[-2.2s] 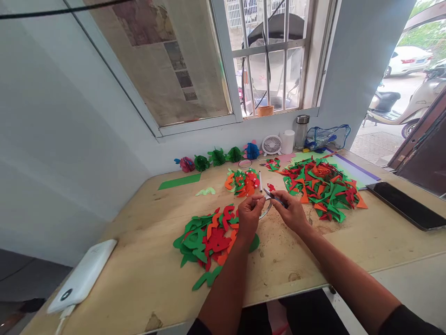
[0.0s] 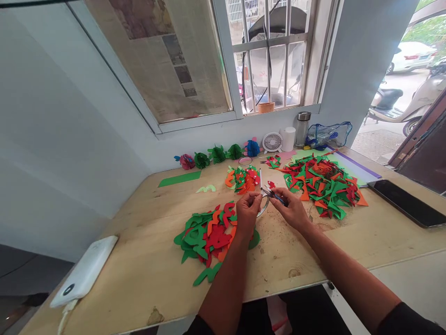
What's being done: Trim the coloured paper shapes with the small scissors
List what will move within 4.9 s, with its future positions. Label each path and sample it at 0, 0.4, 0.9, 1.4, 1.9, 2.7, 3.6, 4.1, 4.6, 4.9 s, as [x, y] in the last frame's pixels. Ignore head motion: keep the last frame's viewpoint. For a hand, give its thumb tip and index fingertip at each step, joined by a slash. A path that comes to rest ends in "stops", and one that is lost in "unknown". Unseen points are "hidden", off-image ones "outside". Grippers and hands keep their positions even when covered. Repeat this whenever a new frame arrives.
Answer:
small scissors: [273, 195] [272, 196] [272, 196] [273, 196] [270, 197] [272, 198] [282, 189] [280, 191] [278, 191] [272, 195]
right hand: [271, 201]/[269, 194] [270, 202]/[268, 195] [271, 202]/[268, 196] [271, 202]/[269, 194] [269, 204]/[267, 198] [270, 202]/[268, 197] [280, 192]/[280, 185] [281, 194]/[278, 185] [279, 196]/[277, 186] [273, 200]/[273, 190]

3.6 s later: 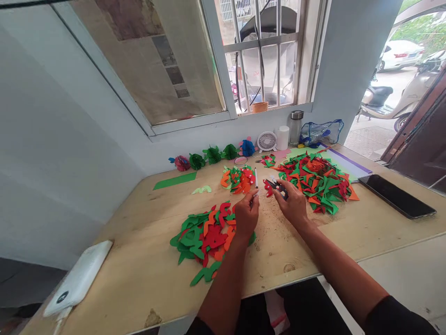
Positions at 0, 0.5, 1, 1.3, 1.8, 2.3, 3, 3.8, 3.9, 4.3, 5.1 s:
small scissors: [276, 187] [274, 189] [272, 189] [266, 193] [262, 200] stops
right hand: [273, 190]/[274, 184] [275, 192]/[272, 183] [272, 194]/[271, 184] [267, 198]/[267, 188] [261, 204]/[260, 196] stops

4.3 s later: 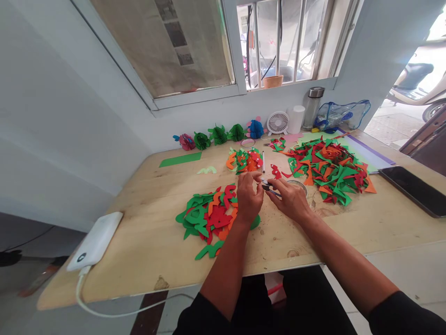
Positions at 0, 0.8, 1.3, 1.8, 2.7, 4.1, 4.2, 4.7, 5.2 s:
small scissors: [270, 188] [270, 187] [276, 184] [285, 187] hidden [292, 201] stops
left hand: [258, 186]/[261, 175] [258, 183]/[259, 174] [255, 181]/[250, 170] [253, 180]/[245, 171] [258, 183]/[254, 171] [230, 179]/[223, 173] [230, 179]/[224, 173] [234, 178]/[227, 174] [234, 178]/[228, 172]
right hand: [269, 192]/[266, 183] [269, 192]/[267, 183] [277, 186]/[277, 179] [288, 189]/[291, 182] [273, 184]/[273, 188] [258, 201]/[253, 197] [256, 200]/[250, 196] [256, 203]/[251, 202] [254, 205]/[249, 204]

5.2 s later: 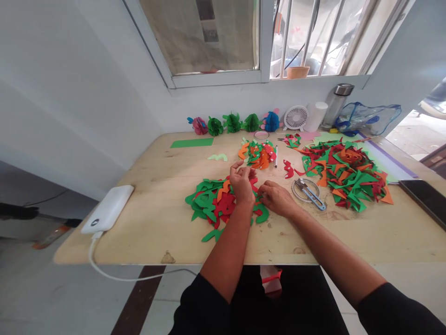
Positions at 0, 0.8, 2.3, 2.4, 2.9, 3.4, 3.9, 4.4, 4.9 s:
curved green paper shape: [259, 198] [257, 197] [274, 180] [274, 180] [272, 183] [275, 180] stops
left hand: [249, 168]/[243, 162] [249, 169]/[243, 163] [277, 178]/[266, 156] [276, 178]/[267, 156] [273, 176]/[261, 157] [276, 177]/[265, 156] [277, 180]/[270, 156] stops
right hand: [263, 199]/[259, 197] [268, 187]/[270, 187] [276, 173]/[279, 180] [276, 174]/[280, 180] [273, 177]/[276, 182] [281, 169]/[281, 176] stops

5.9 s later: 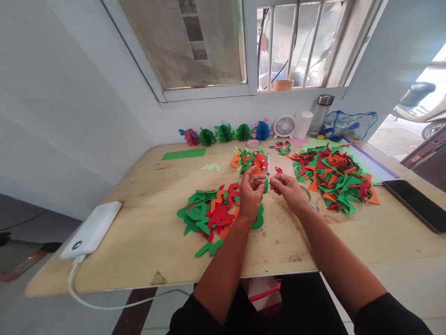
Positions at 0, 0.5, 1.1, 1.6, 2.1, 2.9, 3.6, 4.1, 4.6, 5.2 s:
curved green paper shape: [266, 186] [264, 186] [265, 187] [265, 189] [263, 190] [263, 187] [267, 186] [271, 183] [273, 189] [276, 192]
left hand: [266, 185]/[257, 167] [265, 185]/[257, 166] [266, 184]/[257, 167] [267, 184]/[258, 167] [265, 185]/[257, 167] [266, 183]/[256, 165] [268, 184]/[260, 164] [270, 185]/[261, 165] [272, 191]/[271, 172] [276, 193]/[275, 175]
right hand: [269, 178]/[272, 186] [267, 181]/[271, 188] [270, 179]/[272, 184] [268, 182]/[268, 186] [266, 185]/[267, 188] [266, 186]/[265, 186] [267, 181]/[271, 185] [271, 178]/[276, 183] [279, 173]/[277, 177] [277, 175]/[278, 179]

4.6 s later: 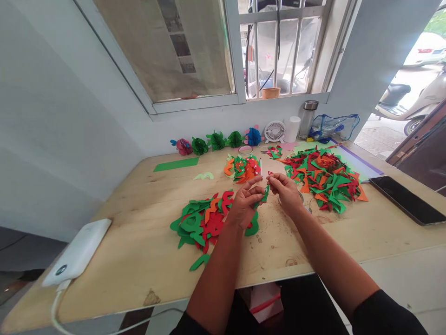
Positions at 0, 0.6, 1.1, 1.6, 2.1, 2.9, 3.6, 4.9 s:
curved green paper shape: [266, 194] [268, 196] [264, 187] [258, 183] [260, 189] [262, 192] [260, 191] [260, 187]
left hand: [264, 196]/[262, 177] [268, 198]/[266, 180] [260, 190]/[252, 171] [258, 189]/[248, 170] [258, 186]/[257, 182] [263, 188]/[263, 192] [262, 187]/[261, 192] [259, 191]/[259, 194]
right hand: [269, 178]/[268, 182] [268, 180]/[269, 183] [272, 177]/[274, 181] [261, 185]/[264, 188] [264, 183]/[266, 186] [264, 183]/[266, 186] [262, 185]/[264, 188] [262, 189]/[263, 192]

